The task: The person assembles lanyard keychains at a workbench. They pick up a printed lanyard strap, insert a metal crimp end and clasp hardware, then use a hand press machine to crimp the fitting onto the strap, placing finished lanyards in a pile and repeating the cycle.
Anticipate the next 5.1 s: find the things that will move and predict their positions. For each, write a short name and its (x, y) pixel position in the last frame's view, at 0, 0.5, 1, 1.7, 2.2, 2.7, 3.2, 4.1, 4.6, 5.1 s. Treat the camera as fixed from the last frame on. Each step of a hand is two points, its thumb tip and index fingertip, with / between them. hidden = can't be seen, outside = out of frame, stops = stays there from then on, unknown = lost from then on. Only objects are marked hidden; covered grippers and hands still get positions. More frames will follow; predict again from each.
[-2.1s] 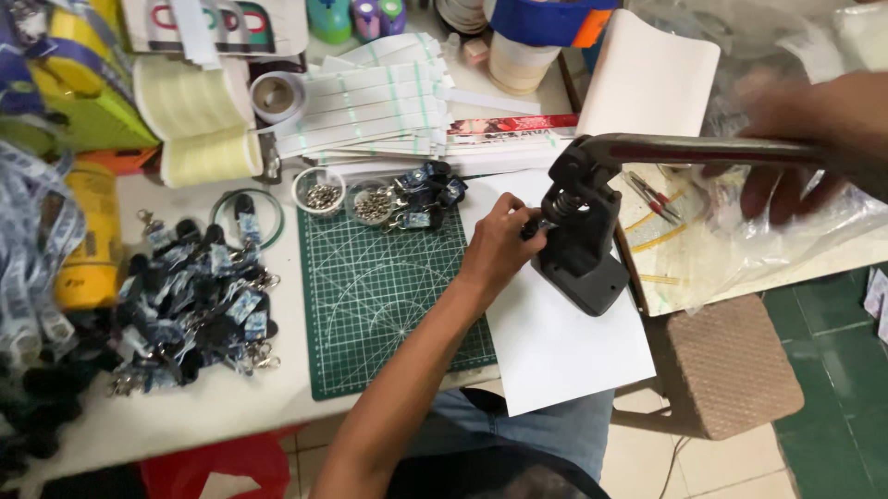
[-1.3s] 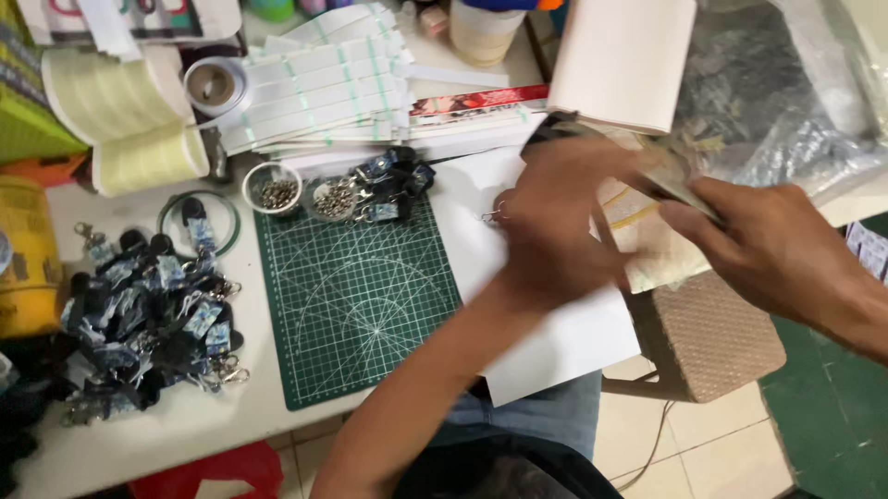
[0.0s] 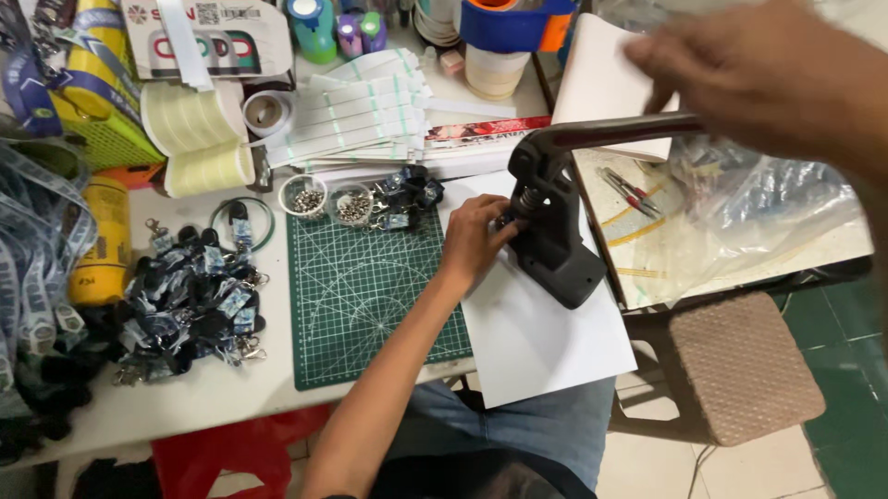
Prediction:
short blue strap with clasp and buckle: (508, 220) (480, 212) (469, 250) (467, 282) (444, 288) (427, 171) hidden hidden hidden hidden
short blue strap with clasp and buckle: hidden hidden hidden hidden hidden hidden hidden (249, 272) (368, 277) (383, 271)
left hand: (520, 228)/(516, 208) (494, 214)/(484, 204) (471, 260)/(462, 246) (444, 295)/(445, 288) (427, 303)/(431, 293) (391, 301)/(382, 287) (228, 306)/(222, 293) (255, 283)/(250, 277) (362, 282)/(361, 269) (378, 283)/(376, 270)
right hand: (639, 60)/(657, 93) (852, 83)/(828, 61) (498, 277)/(506, 220) (499, 271)/(479, 271) (451, 298)/(449, 291) (424, 173)/(426, 156) (371, 188)/(367, 184) (371, 195)/(373, 187) (396, 276)/(388, 270) (396, 280)/(394, 277)

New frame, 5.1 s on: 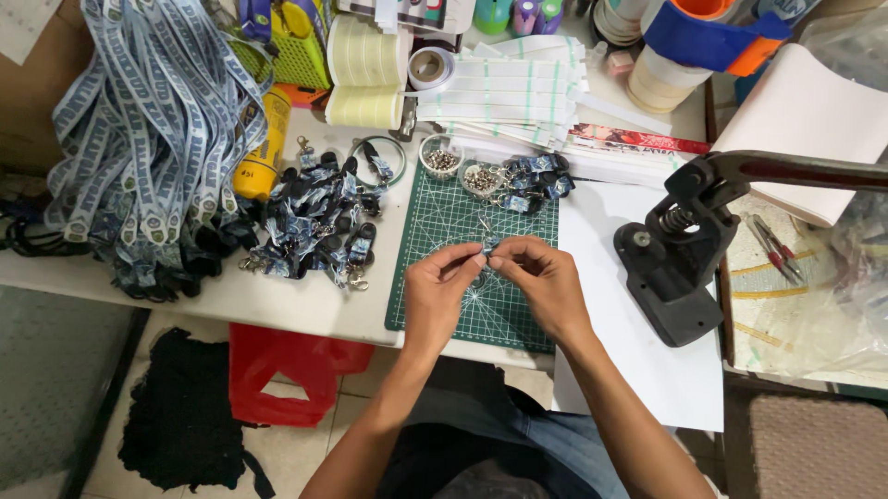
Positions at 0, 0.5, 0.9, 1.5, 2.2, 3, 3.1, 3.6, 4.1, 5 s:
short blue strap with clasp and buckle: (487, 249) (495, 252) (496, 260) (462, 246) (464, 236) (480, 262) (491, 266) (511, 279) (517, 288) (575, 299)
left hand: (481, 259)/(481, 247) (486, 263)/(487, 250) (487, 268)/(490, 256) (459, 254)/(459, 247) (463, 246)/(458, 239) (472, 260)/(484, 255) (482, 263)/(494, 259) (500, 272)/(517, 270) (509, 285)/(516, 289) (562, 301)/(557, 264)
right hand: (497, 262)/(495, 259) (493, 262)/(490, 260) (498, 266)/(498, 268) (488, 241)/(481, 233) (451, 146)/(456, 147) (523, 264)/(516, 249) (529, 270)/(525, 259) (534, 283)/(530, 275) (531, 298)/(526, 283) (570, 307)/(563, 293)

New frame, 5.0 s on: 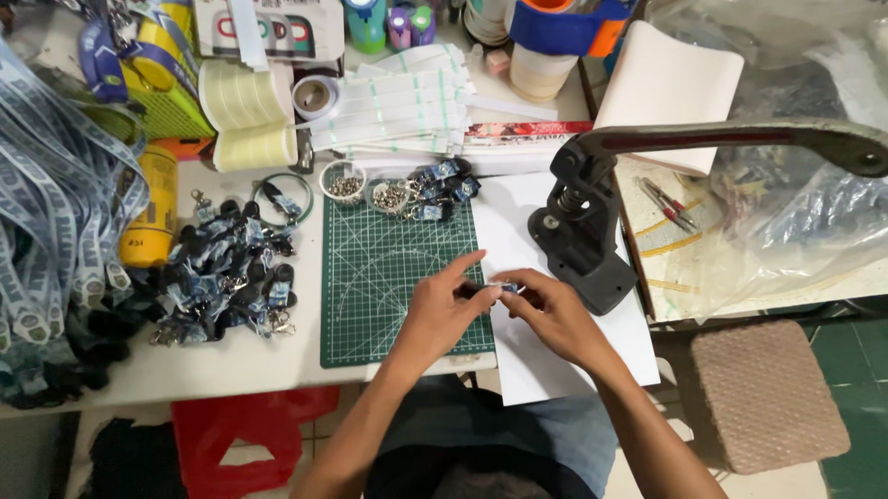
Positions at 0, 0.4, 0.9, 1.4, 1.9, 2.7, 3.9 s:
short blue strap with clasp and buckle: (505, 288) (515, 295) (533, 301) (492, 200) (541, 218) (547, 217) (531, 225)
left hand: (492, 293)/(482, 259) (511, 298)/(509, 288) (527, 306)/(527, 297) (500, 203)/(501, 198) (542, 213)/(544, 211) (550, 213)/(543, 212) (543, 233)/(541, 217)
right hand: (501, 297)/(494, 285) (521, 307)/(523, 296) (538, 311)/(536, 308) (613, 241)/(606, 228) (569, 211)/(565, 203) (571, 223)/(582, 219) (564, 216)/(563, 220)

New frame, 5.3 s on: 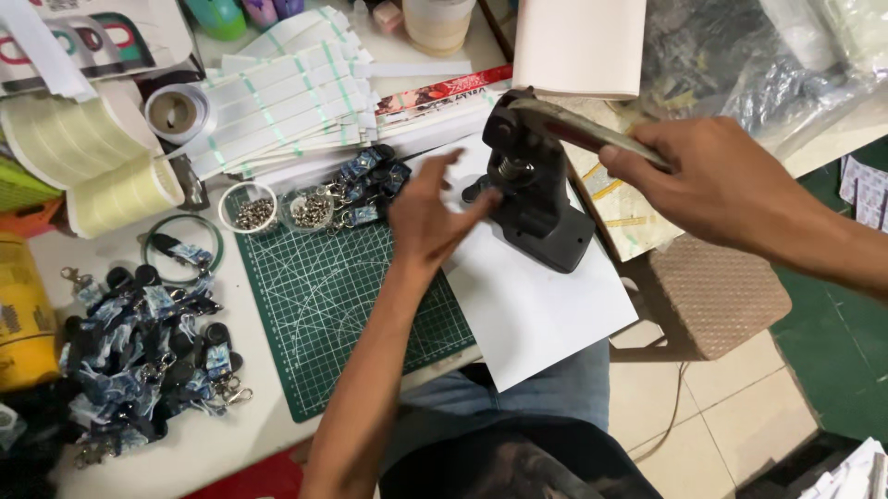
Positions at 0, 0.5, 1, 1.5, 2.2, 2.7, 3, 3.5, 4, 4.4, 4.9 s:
hand press lever: (617, 144) (628, 166) (613, 143) (600, 87) (591, 65) (621, 44) stops
short blue strap with clasp and buckle: (486, 191) (486, 191) (486, 191) (486, 191) (467, 184) (436, 219) (442, 252) (453, 270) (447, 273) (443, 279) (416, 280)
left hand: (481, 188)/(464, 158) (814, 235)/(753, 174) (778, 226)/(765, 160) (460, 173)/(442, 140) (471, 189)/(468, 170) (439, 221)/(431, 204) (442, 259)/(428, 231) (432, 282)/(429, 259) (437, 296)/(433, 285) (432, 304)/(436, 294) (416, 292)/(404, 277)
right hand: (603, 157)/(635, 174) (694, 214)/(702, 203) (639, 176)/(637, 177) (584, 107)/(634, 119) (596, 89)/(654, 89) (586, 70)/(603, 5) (479, 255)/(460, 210) (478, 256)/(467, 259) (476, 260)/(464, 259) (472, 269)/(462, 264) (447, 274)/(430, 271)

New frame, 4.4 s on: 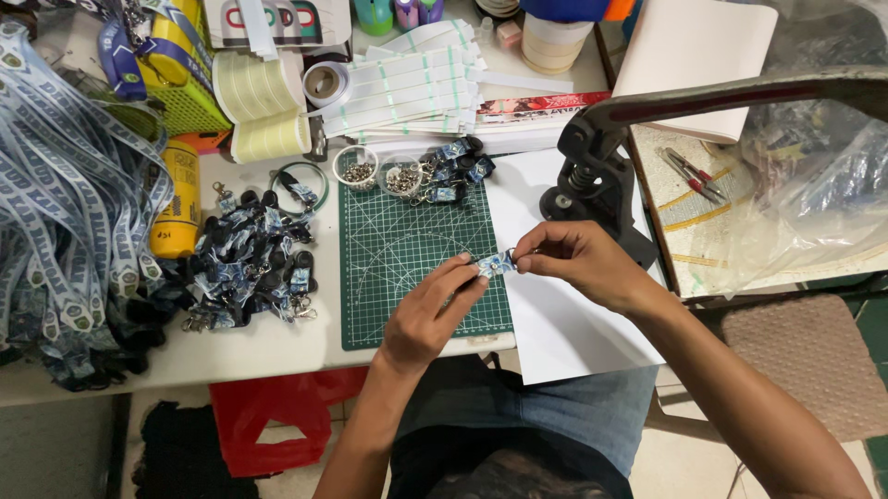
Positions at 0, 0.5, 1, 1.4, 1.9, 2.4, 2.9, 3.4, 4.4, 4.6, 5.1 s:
short blue strap with clasp and buckle: (494, 265) (471, 262) (468, 219) (455, 160) hidden hidden hidden hidden hidden hidden hidden
short blue strap with clasp and buckle: (298, 189) (298, 189) (298, 189) (298, 189) (291, 177) (308, 164) (355, 233) (400, 227) (433, 255) stops
left hand: (479, 286)/(484, 276) (468, 274)/(461, 258) (450, 259)/(438, 232) (357, 263)/(348, 248) (297, 194)/(305, 192) (313, 166)/(309, 162) (351, 238)/(344, 236) (399, 221)/(402, 219) (431, 252)/(431, 241) stops
right hand: (524, 266)/(517, 260) (500, 265)/(486, 260) (484, 222)/(486, 211) (455, 169)/(459, 148) (410, 170)/(408, 172) (398, 171)/(402, 165) (418, 174)/(412, 166) (446, 238)/(437, 228) (447, 252)/(447, 245) (448, 257)/(443, 230) (447, 257)/(445, 247)

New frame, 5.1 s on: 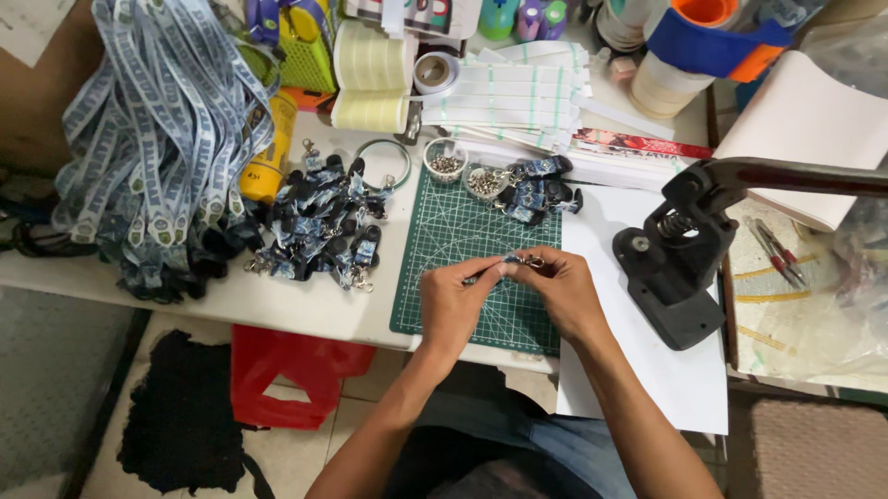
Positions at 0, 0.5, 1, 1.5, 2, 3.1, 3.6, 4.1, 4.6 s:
short blue strap with clasp and buckle: (502, 263) (448, 241) (443, 238) (429, 246) (498, 257) (520, 268) (569, 218) (646, 186) (644, 229)
left hand: (502, 267)/(498, 255) (448, 246)/(445, 239) (446, 242)/(440, 238) (442, 249)/(435, 239) (503, 259)/(502, 246) (524, 275)/(525, 255) (572, 223)/(577, 204) (672, 194)/(677, 173) (644, 231)/(646, 221)
right hand: (509, 271)/(508, 261) (478, 235)/(468, 217) (456, 152)/(457, 155) (472, 197)/(473, 191) (528, 265)/(521, 258) (536, 270)/(532, 270) (783, 277)/(773, 258) (667, 202)/(662, 186) (665, 206)/(658, 203)

